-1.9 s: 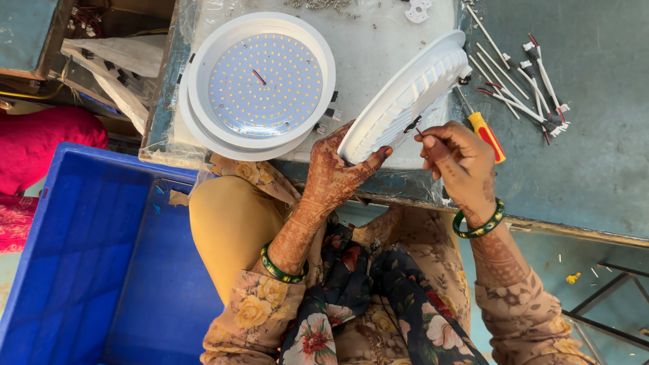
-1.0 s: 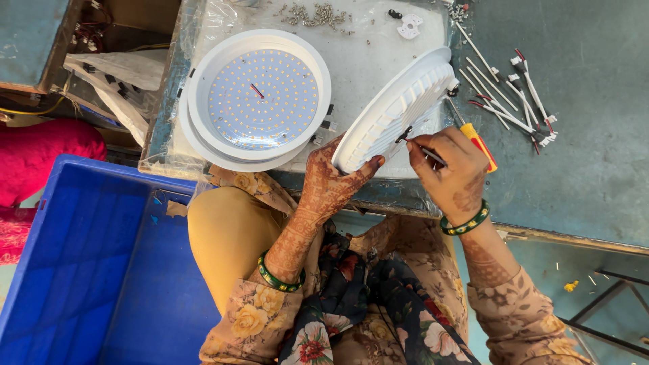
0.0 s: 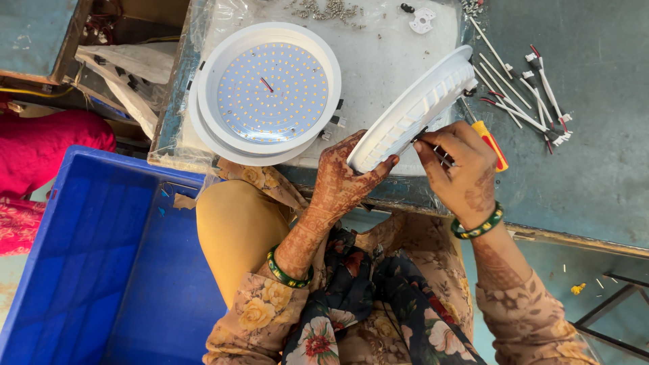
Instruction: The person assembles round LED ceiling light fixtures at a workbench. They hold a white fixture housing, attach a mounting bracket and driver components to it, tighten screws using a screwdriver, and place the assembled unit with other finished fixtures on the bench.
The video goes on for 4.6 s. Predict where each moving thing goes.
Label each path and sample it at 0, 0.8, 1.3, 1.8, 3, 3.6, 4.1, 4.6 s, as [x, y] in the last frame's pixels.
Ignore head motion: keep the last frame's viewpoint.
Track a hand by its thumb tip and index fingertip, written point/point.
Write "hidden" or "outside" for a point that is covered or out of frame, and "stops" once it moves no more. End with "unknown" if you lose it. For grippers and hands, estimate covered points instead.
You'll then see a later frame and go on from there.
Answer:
round white LED fixture: [414, 112] [424, 118] [430, 119] [435, 125] [442, 132] [446, 137] [438, 180] [274, 61]
white connector cable with red and black leads: [440, 155] [438, 182] [433, 153] [465, 184] [456, 200] [448, 205] [428, 170] [264, 64]
left hand: [394, 161]/[385, 138] [401, 165]/[394, 142] [406, 162]/[401, 142] [407, 167]/[403, 143] [403, 178]/[404, 152] [399, 187]/[406, 156] [399, 222]/[437, 201] [268, 143]/[268, 102]
right hand: [422, 146]/[425, 139] [429, 145]/[431, 143] [433, 152]/[437, 151] [447, 146]/[438, 156] [440, 151]/[430, 158] [445, 161]/[443, 167] [446, 196]/[432, 176] [443, 175]/[421, 171]

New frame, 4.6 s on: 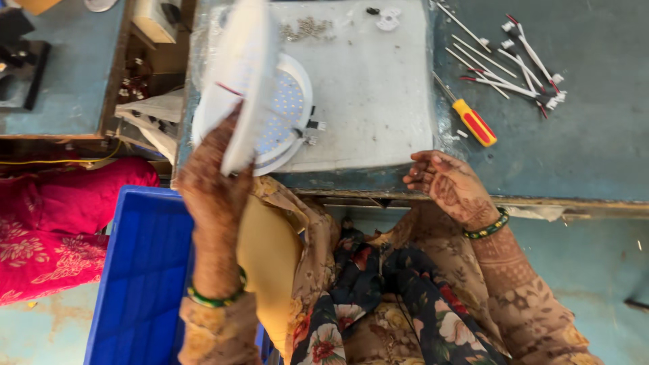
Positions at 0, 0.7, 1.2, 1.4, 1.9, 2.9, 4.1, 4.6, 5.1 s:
round white LED fixture: [241, 86] [242, 97] [240, 102] [244, 115] stops
left hand: [253, 155]/[242, 121] [254, 157]/[265, 114] [294, 136]/[276, 97] [309, 119]/[295, 87] [394, 139]/[400, 126] [398, 142]/[403, 134] stops
right hand: [438, 159]/[417, 160] [395, 233]/[384, 230] [374, 219]/[378, 213] [373, 220]/[376, 214] [375, 222]/[378, 215] [380, 220]/[386, 203] [389, 211]/[387, 213] [380, 217]/[378, 205] [383, 221]/[393, 194]

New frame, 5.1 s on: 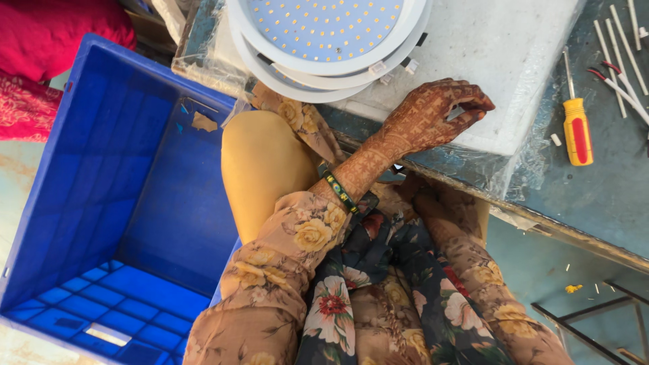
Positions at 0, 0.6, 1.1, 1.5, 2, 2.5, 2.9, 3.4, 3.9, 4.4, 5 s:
left hand: [480, 115]/[486, 107] [478, 113]/[484, 107] [480, 114]/[485, 106] [480, 110]/[485, 103] [478, 108]/[485, 100] [478, 107]/[484, 97] [468, 106]/[473, 98] [483, 132]/[496, 84] [487, 145]/[490, 100] [481, 124]/[480, 92] [456, 83]/[454, 36]
right hand: [385, 184]/[405, 159] [386, 187]/[395, 164] [393, 168]/[403, 158] [393, 166]/[398, 159] [393, 165]/[387, 158] [373, 189]/[373, 177] [411, 194]/[407, 173] outside outside outside outside

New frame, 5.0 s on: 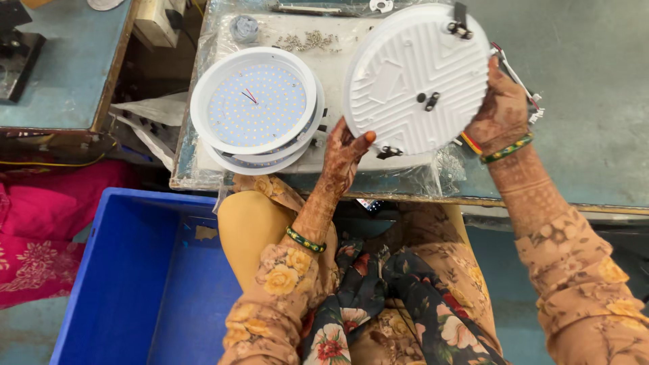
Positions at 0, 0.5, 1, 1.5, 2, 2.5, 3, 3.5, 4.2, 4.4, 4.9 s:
round white LED fixture: [419, 79] [343, 98] [344, 93] [352, 81] [359, 82] [375, 78] [390, 92] [389, 92] [382, 83] [385, 81] [391, 83]
yellow and red screwdriver: [471, 143] [471, 143] [471, 114] [419, 168] [411, 169] [431, 171] [441, 192] [448, 185] [442, 180] [444, 177] [435, 175]
left hand: [366, 130]/[357, 104] [369, 124]/[347, 107] [359, 121]/[341, 105] [354, 134]/[339, 116] [353, 140]/[341, 131] [367, 154]/[358, 139] [378, 168]/[375, 151] [377, 167]/[376, 151] [377, 162]/[373, 146] [378, 161]/[374, 145] [381, 163]/[369, 141]
right hand: [486, 67]/[467, 55] [457, 106]/[462, 98] [477, 133]/[483, 127] [427, 187]/[431, 173] [422, 187]/[425, 177] [437, 193]/[441, 179] [455, 211]/[455, 202] [464, 198]/[461, 194] [465, 190]/[454, 190] [466, 181]/[448, 185] [437, 191]/[431, 169]

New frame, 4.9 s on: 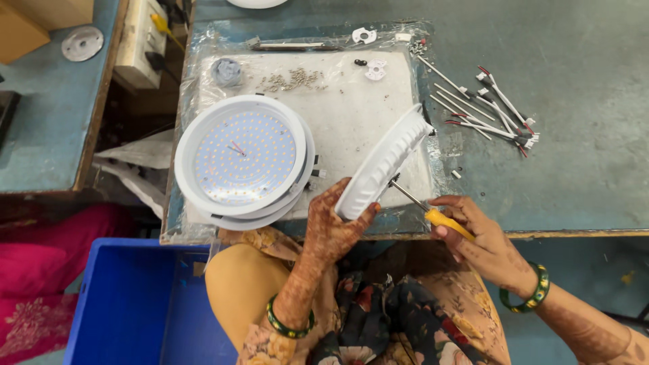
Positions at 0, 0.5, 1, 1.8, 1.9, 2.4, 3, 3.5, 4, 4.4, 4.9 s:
round white LED fixture: [384, 163] [383, 152] [364, 149] [367, 150] [366, 150] [383, 156] [381, 152] [360, 145] [353, 143] [357, 143] [366, 144]
yellow and red screwdriver: [435, 216] [435, 217] [460, 211] [423, 215] [422, 215] [418, 216] [408, 209] [396, 208] [384, 211] [409, 227] [423, 239]
left hand: [378, 207]/[363, 183] [374, 199]/[364, 174] [362, 191]/[349, 178] [363, 192]/[351, 179] [363, 192]/[351, 180] [375, 201]/[367, 180] [374, 200]/[366, 177] [363, 187]/[352, 173] [359, 183]/[347, 170] [361, 186]/[349, 170] [367, 193]/[352, 172]
right hand: [439, 230]/[430, 204] [450, 219]/[427, 190] [474, 205]/[446, 191] [429, 213]/[410, 185] [429, 212]/[409, 185] [421, 208]/[398, 178] [423, 210]/[398, 175] [400, 193]/[381, 159] [390, 191]/[370, 156] [394, 208]/[373, 161] [399, 236]/[378, 169]

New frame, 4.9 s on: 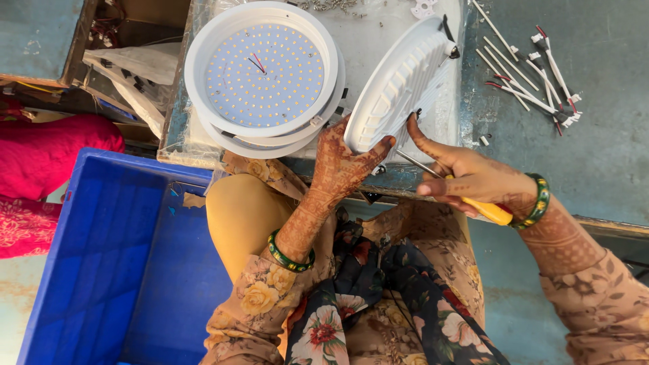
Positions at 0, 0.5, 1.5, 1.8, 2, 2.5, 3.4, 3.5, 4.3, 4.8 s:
round white LED fixture: [401, 87] [388, 92] [387, 91] [387, 86] [390, 87] [393, 86] [383, 94] [380, 93] [387, 91] [388, 90]
yellow and red screwdriver: [456, 191] [464, 188] [613, 78] [625, 101] stops
white connector cable with red and black leads: [557, 70] [557, 70] [557, 70] [557, 70] [540, 63] [575, 35] [525, 102] [503, 100] [529, 106] [521, 122]
left hand: [391, 141]/[377, 118] [383, 141]/[370, 127] [379, 138]/[367, 125] [381, 135]/[366, 120] [383, 135]/[369, 118] [385, 137]/[372, 120] [374, 139]/[363, 128] [374, 138]/[361, 128] [378, 137]/[367, 121] [380, 139]/[368, 120]
right hand: [416, 192]/[405, 120] [442, 171]/[419, 143] [609, 93]/[608, 76] [552, 83]/[556, 73] [542, 86]/[540, 75] [576, 53]/[581, 45] [503, 124]/[502, 121] [507, 122]/[506, 118] [590, 111]/[591, 120] [544, 103]/[542, 110]

